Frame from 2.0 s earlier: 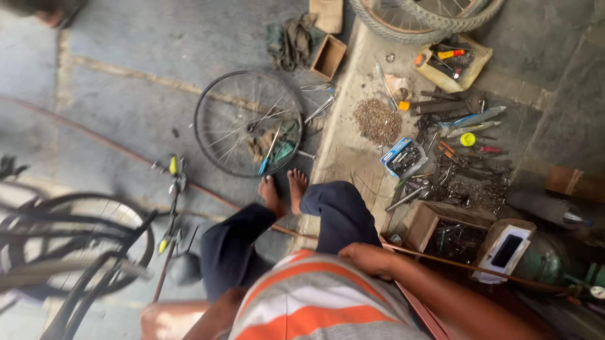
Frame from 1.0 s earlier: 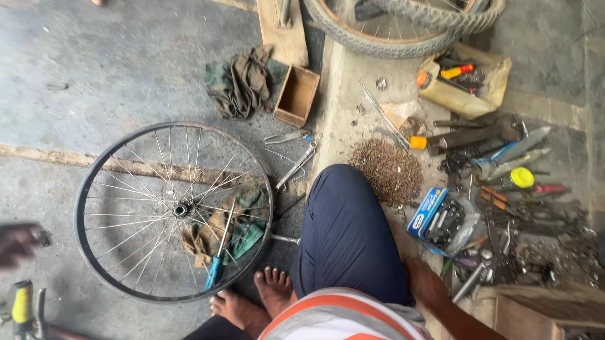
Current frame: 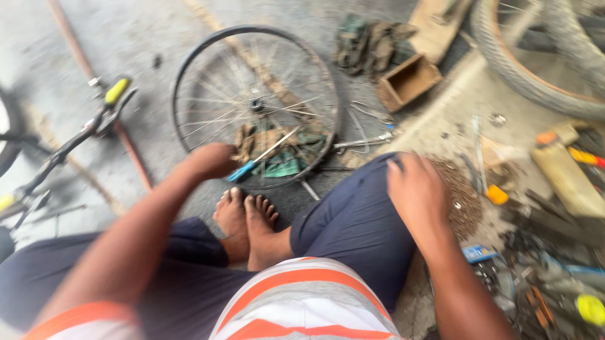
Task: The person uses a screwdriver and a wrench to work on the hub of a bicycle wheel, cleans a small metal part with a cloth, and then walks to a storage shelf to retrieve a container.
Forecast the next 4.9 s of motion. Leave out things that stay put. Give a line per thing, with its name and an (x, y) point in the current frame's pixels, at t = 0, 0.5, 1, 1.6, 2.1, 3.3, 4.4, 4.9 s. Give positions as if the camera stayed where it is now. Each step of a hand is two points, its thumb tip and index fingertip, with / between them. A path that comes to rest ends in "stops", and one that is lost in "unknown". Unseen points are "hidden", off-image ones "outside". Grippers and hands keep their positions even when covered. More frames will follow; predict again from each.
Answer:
blue-handled screwdriver: (262, 156) (264, 159) (295, 120) (281, 183) (271, 208) (276, 173) (268, 133) (266, 131)
left hand: (239, 166)/(236, 155) (225, 157)/(225, 153) (221, 144)/(216, 136) (252, 163)/(245, 153) (248, 162)/(247, 159) (264, 159)/(260, 163) (273, 189)/(264, 184) (274, 190)/(270, 183)
right hand: (390, 168)/(399, 162) (269, 164)/(263, 156) (307, 123)/(306, 123) (284, 137)/(281, 136) (261, 197)/(272, 190) (284, 184)/(287, 179) (273, 155)/(278, 131) (270, 153)/(276, 129)

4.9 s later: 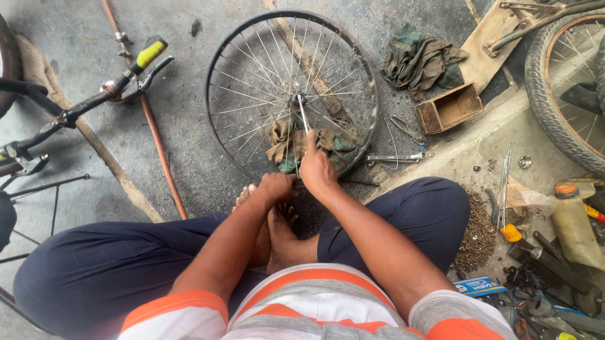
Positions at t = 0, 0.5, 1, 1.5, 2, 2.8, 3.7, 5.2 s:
bare spoked bicycle wheel: (294, 97) (290, 94) (290, 100) (288, 95) (286, 92) (289, 96) (289, 98) (306, 89)
blue-handled screwdriver: (308, 132) (303, 132) (303, 136) (303, 131) (302, 126) (349, 105) (355, 92) hidden
left hand: (299, 192)/(293, 183) (286, 184)/(286, 187) (286, 186)/(284, 186) (285, 182)/(283, 185) (282, 178)/(280, 180) (289, 178)/(287, 183) (289, 179)/(287, 184) (327, 178)/(320, 174)
right hand: (307, 156)/(316, 132) (301, 159)/(310, 134) (303, 161)/(312, 135) (303, 159)/(311, 135) (304, 155)/(311, 133) (354, 107)/(343, 105) (361, 97)/(357, 90) (427, 84)/(408, 100)

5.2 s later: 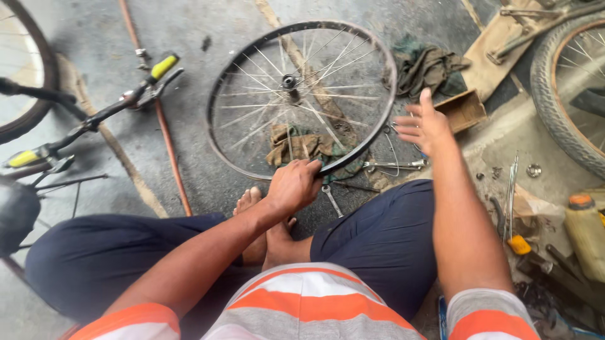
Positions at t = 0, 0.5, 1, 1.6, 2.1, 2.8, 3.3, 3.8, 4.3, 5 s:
bare spoked bicycle wheel: (300, 97) (290, 111) (345, 115) (334, 126) (329, 124) (270, 87) (277, 108) (279, 104) (281, 110) (282, 110)
blue-handled screwdriver: hidden (400, 142) (400, 142) (400, 142) (400, 142) (400, 142) (400, 142) (400, 142) (402, 123) (296, 139)
left hand: (320, 181)/(314, 178) (267, 137)/(252, 117) (313, 178)/(309, 166) (302, 195)/(295, 174) (299, 183)/(294, 159) (220, 111)/(202, 95) (285, 162)/(277, 153) (293, 196)/(299, 184) (287, 208)/(297, 190) (287, 205)/(294, 192)
right hand: (423, 93)/(407, 109) (338, 144)/(343, 122) (536, 199)/(549, 173) (528, 253)/(555, 240) (513, 272)/(534, 252) (278, 131)/(264, 117) (267, 184)/(264, 175) (402, 145)/(413, 140) (394, 122)/(394, 128) (302, 166)/(305, 145)

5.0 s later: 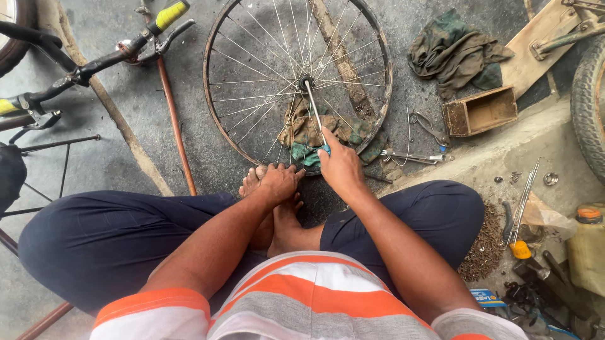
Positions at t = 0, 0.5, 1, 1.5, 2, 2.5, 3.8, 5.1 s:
blue-handled screwdriver: (318, 121) (311, 123) (313, 119) (313, 126) (284, 133) (237, 81) (348, 111) hidden
small round metal hub cap: hidden hidden hidden hidden hidden hidden (326, 115) (390, 121)
left hand: (295, 186)/(302, 173) (296, 189)/(304, 175) (299, 181)/(300, 176) (297, 184)/(302, 175) (282, 136)/(281, 136) (250, 81)/(235, 85) (327, 120)/(324, 115) (380, 116)/(381, 123)
right hand: (321, 151)/(326, 128) (312, 155)/(323, 129) (311, 152)/(323, 129) (312, 150)/(321, 138) (292, 147)/(288, 146) (305, 154)/(311, 134) (325, 131)/(321, 106) (385, 132)/(391, 114)

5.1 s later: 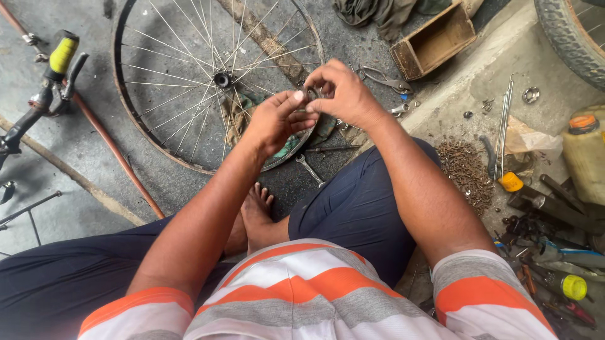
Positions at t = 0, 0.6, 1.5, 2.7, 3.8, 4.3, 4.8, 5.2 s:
small round metal hub cap: (311, 94) (286, 81) (281, 122) (257, 154) (259, 179) (284, 188) (280, 187) (263, 172)
thin bent metal spoke: hidden (361, 100) (316, 131) (274, 174) (277, 183) (294, 204) (297, 190) (285, 184)
left hand: (297, 93)/(305, 99) (286, 94)/(283, 76) (277, 125)/(280, 100) (252, 145)/(274, 122) (251, 158)/(284, 151) (280, 169)/(304, 163) (275, 170)/(300, 162) (256, 154)/(279, 143)
right hand: (307, 109)/(308, 88) (356, 94)/(368, 84) (340, 147)/(326, 121) (318, 172)/(295, 150) (326, 169)/(298, 157) (363, 176)/(321, 171) (356, 156)/(319, 160) (319, 176)/(302, 163)

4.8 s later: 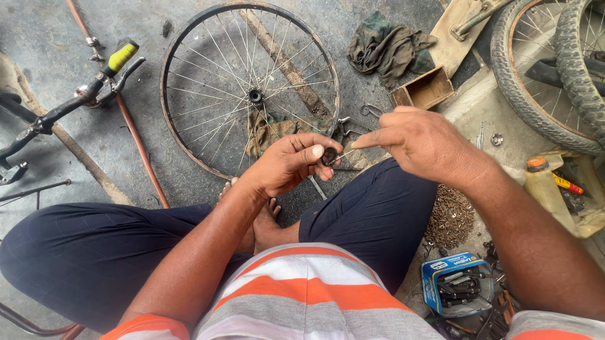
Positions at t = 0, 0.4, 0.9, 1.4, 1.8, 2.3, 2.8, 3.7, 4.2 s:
small round metal hub cap: (330, 156) (322, 138) (321, 134) (320, 138) (322, 136) (320, 135) (314, 146) (366, 142) (366, 142)
thin bent metal spoke: (350, 152) (338, 148) (348, 141) (346, 146) (351, 139) (347, 140) (406, 98) stops
left hand: (320, 149)/(337, 148) (308, 132)/(325, 129) (311, 132)/(322, 123) (312, 135)/(322, 126) (314, 137)/(324, 126) (311, 137)/(320, 125) (308, 154)/(316, 130) (358, 121)/(357, 116) (365, 108)/(361, 97)
right hand: (387, 141)/(357, 142) (356, 156)/(345, 142) (374, 160)/(360, 140) (374, 164)/(356, 145) (380, 154)/(362, 136) (375, 157)/(359, 139) (424, 115)/(416, 103) (412, 106)/(412, 99) (410, 105)/(410, 99)

